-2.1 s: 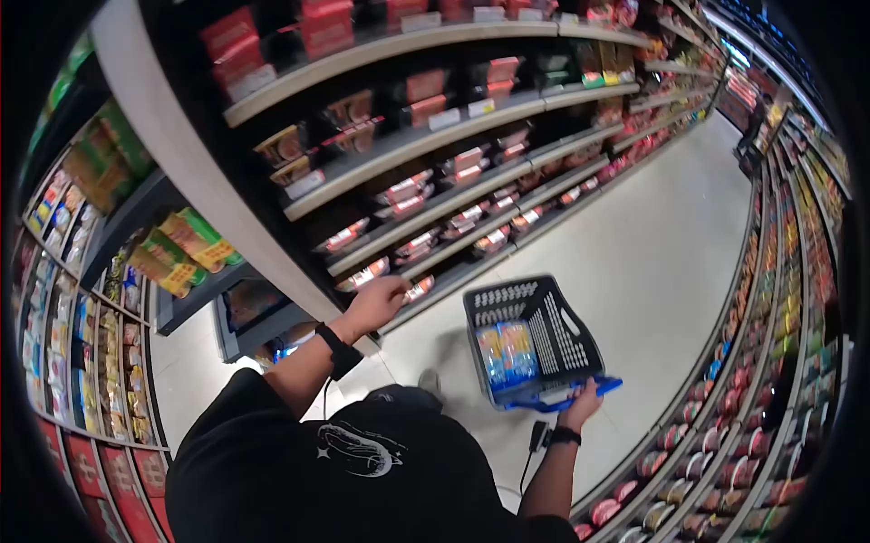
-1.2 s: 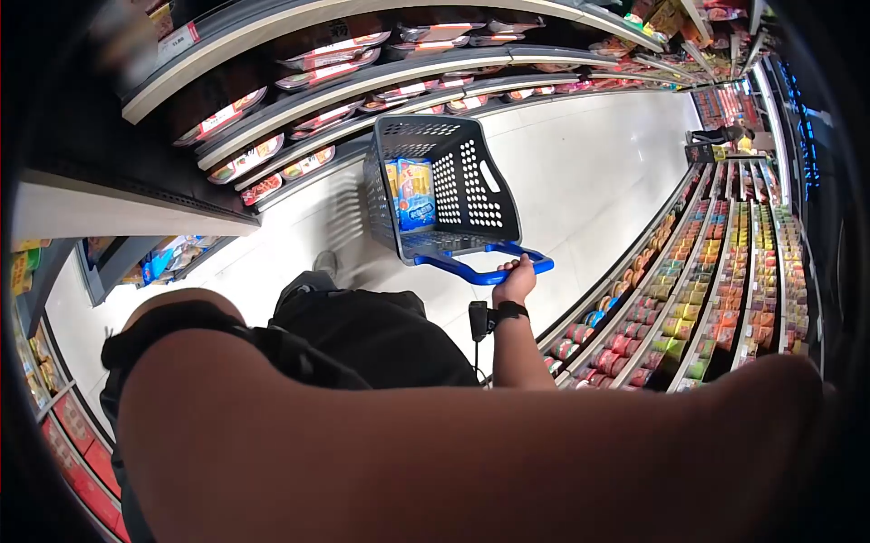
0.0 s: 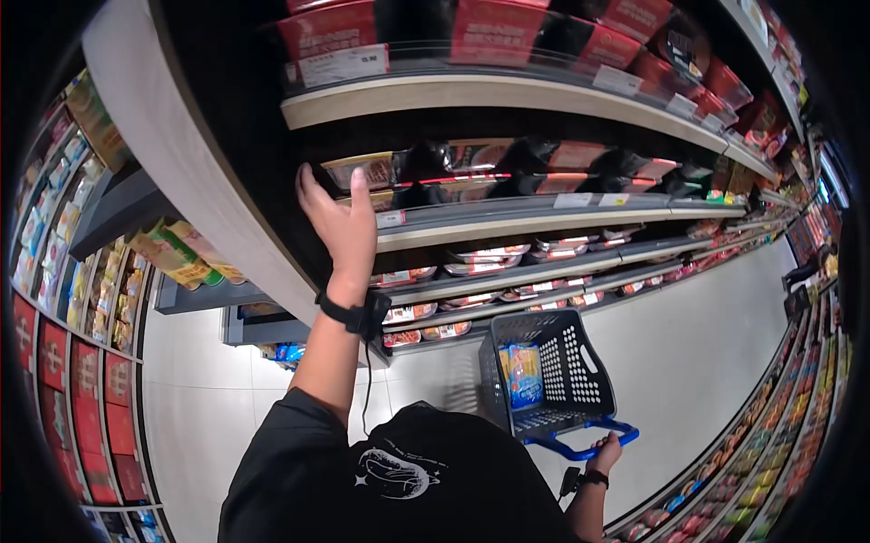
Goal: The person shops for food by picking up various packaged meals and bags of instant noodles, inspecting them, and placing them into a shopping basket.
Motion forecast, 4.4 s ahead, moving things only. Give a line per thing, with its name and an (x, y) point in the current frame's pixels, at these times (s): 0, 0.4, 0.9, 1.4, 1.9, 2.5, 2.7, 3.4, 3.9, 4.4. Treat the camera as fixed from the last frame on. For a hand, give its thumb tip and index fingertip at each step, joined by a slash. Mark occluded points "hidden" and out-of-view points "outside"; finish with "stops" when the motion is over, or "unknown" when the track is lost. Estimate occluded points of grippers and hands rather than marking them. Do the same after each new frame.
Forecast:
gray shopping basket with blue handle: (551, 377) (547, 380) (545, 379) (542, 379) (554, 382) (571, 380) (580, 384) (604, 371) (579, 362) (568, 355)
black and red shredded pork rice box: (362, 171) (369, 169) (364, 166) (396, 244) (483, 297) (516, 368) (539, 368) (548, 381) (530, 384) (507, 373)
left hand: (359, 172)/(308, 165) (344, 152)/(322, 158) (346, 183)/(306, 187) (378, 305)/(362, 271) (460, 341)/(433, 287) (508, 372)/(500, 348) (535, 372)/(526, 349) (552, 382)/(540, 364) (533, 383)/(522, 374) (494, 394)/(492, 391)

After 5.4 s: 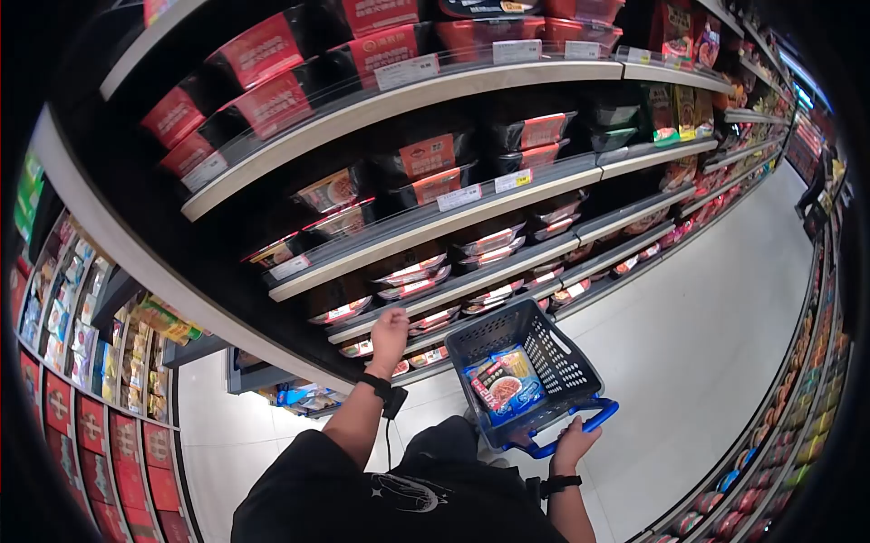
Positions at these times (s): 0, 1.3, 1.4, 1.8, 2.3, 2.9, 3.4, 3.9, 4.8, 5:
gray shopping basket with blue handle: (525, 372) (514, 363) (515, 363) (513, 364) (510, 365) (511, 374) (442, 368) stops
red and black tomato pork hot pot box: (381, 12) (381, 12) (381, 12) (381, 12) (381, 12) (381, 12) (381, 12) (331, 41) (338, 69) (345, 166)
left hand: (404, 319)/(404, 313) (241, 173)/(220, 164) (220, 163)/(198, 154) (234, 140)/(204, 122) (273, 216)/(259, 198) (378, 463)/(375, 462) (363, 426)/(364, 436) (328, 449)/(328, 451) (298, 358)/(306, 354) (234, 326)/(260, 291)
right hand: (580, 417)/(588, 419) (578, 421)/(588, 421) (578, 421)/(587, 421) (578, 420)/(587, 422) (575, 418)/(585, 420) (600, 403)/(623, 404) (380, 167)/(393, 133) (268, 39)/(268, 10) (237, 127)/(225, 115) (250, 210)/(239, 198)

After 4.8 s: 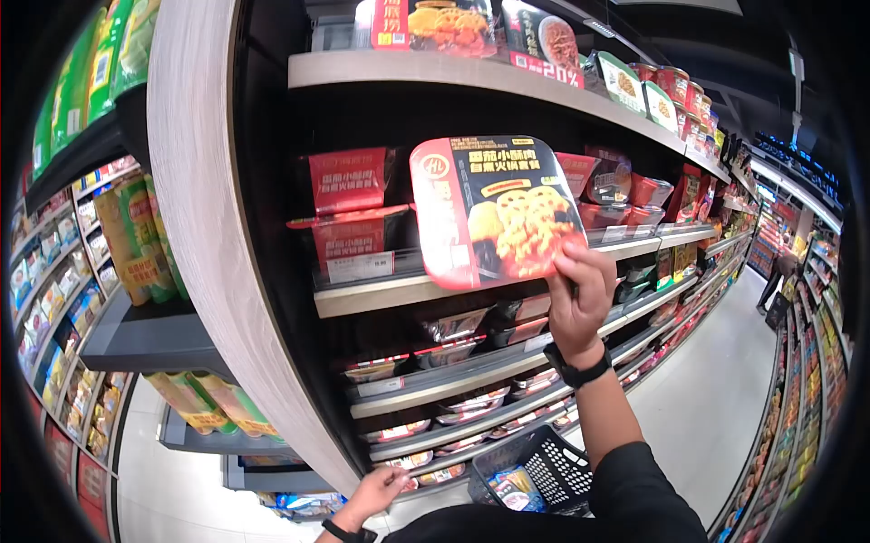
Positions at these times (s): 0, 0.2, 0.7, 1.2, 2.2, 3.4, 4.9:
red and black tomato pork hot pot box: (498, 212) (478, 304) (456, 430) (478, 470) (542, 524) outside outside
left hand: (406, 479)/(407, 475) (408, 454)/(419, 416) (421, 464)/(408, 425) (445, 486)/(441, 456) (551, 516)/(558, 509) outside (561, 542)/(581, 532)
right hand: (547, 270)/(560, 260) (535, 347)/(546, 337) (512, 449)/(518, 431) (533, 444)/(507, 451) (599, 527)/(588, 482) outside outside/(599, 526)

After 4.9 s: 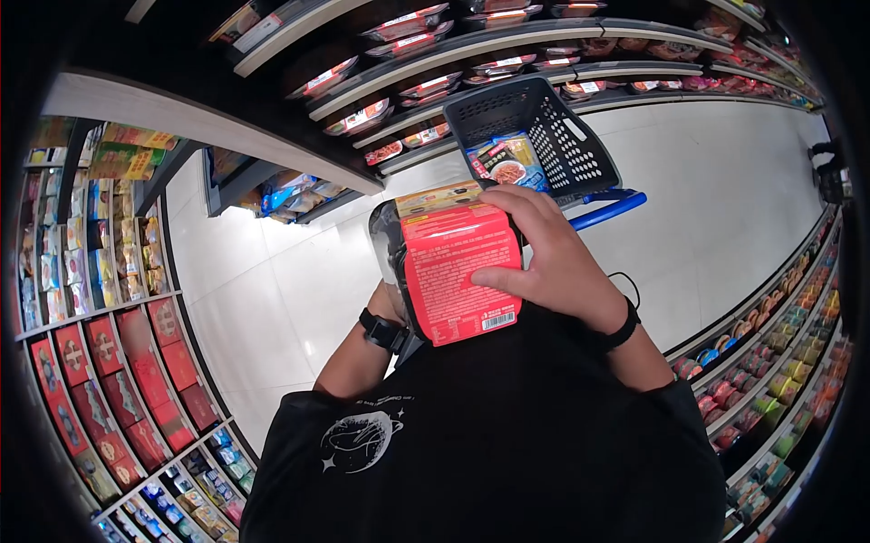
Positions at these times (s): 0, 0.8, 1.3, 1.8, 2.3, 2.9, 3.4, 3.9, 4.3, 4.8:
red and black tomato pork hot pot box: (450, 263) (456, 260) (454, 260) (458, 245) (513, 233) (502, 224) (477, 214) (478, 136) (544, 153) (515, 166)
left hand: (431, 210)/(482, 205) (441, 208)/(488, 203) (443, 208)/(490, 203) (436, 213)/(461, 204) (459, 212)/(476, 196) (437, 189)/(465, 184) (426, 181)/(441, 179) (362, 265)/(364, 257) (328, 262)/(332, 256) (312, 227)/(315, 227)
right hand: (480, 282)/(489, 198) (488, 274)/(498, 192) (488, 272)/(499, 190) (509, 206)/(493, 193) (522, 193)/(492, 191) (551, 190)/(521, 195) (527, 219)/(514, 194) (504, 137)/(516, 133) (547, 143)/(558, 151) (530, 159)/(536, 175)

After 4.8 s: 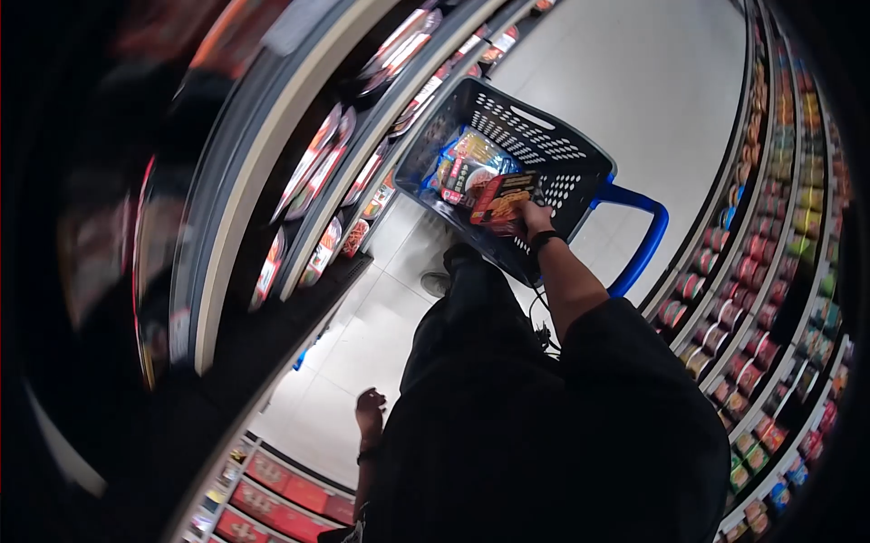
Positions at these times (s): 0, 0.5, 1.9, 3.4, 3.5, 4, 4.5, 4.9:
red and black tomato pork hot pot box: (503, 202) (511, 175) (470, 194) stops
left hand: (375, 392)/(374, 386) (373, 394)/(372, 389) (316, 305)/(313, 292) (279, 314)/(273, 303) (274, 310)/(268, 307) (257, 292)/(255, 293) (245, 302)/(246, 299) (240, 307)/(245, 304)
right hand: (519, 198)/(530, 203) (504, 188)/(534, 182) (466, 232)/(477, 238) (499, 308)/(497, 306) (502, 314)/(500, 312) (522, 325)/(521, 320) (627, 316)/(615, 295) (627, 276)/(636, 266)

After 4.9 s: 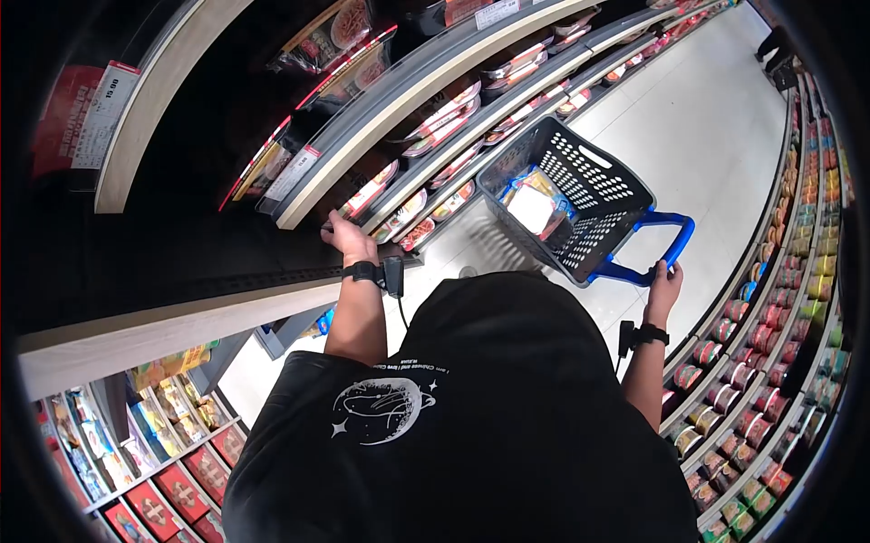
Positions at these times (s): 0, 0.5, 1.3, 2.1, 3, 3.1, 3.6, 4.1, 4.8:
gray shopping basket with blue handle: (565, 201) (568, 203) (569, 206) (563, 203) (590, 182) stops
black oval meal tray with red sleeve: (367, 190) (365, 191) (352, 177) (365, 173) (474, 186) (482, 192) (510, 122) (530, 126) (552, 184)
left hand: (332, 210)/(331, 216) (327, 208)/(328, 216) (332, 179)/(318, 183) (378, 181)/(357, 170) (442, 184)/(418, 162) (432, 177)/(385, 149) (520, 217)/(445, 135) (509, 208)/(477, 116) (501, 258)/(510, 156)
right hand: (662, 261)/(669, 259) (672, 258)/(680, 256) (674, 260)/(679, 258) (672, 250)/(690, 245) (519, 218)/(499, 142) (532, 213)/(507, 141) (548, 167)/(535, 117) (559, 203)/(556, 137) (629, 228)/(616, 158)

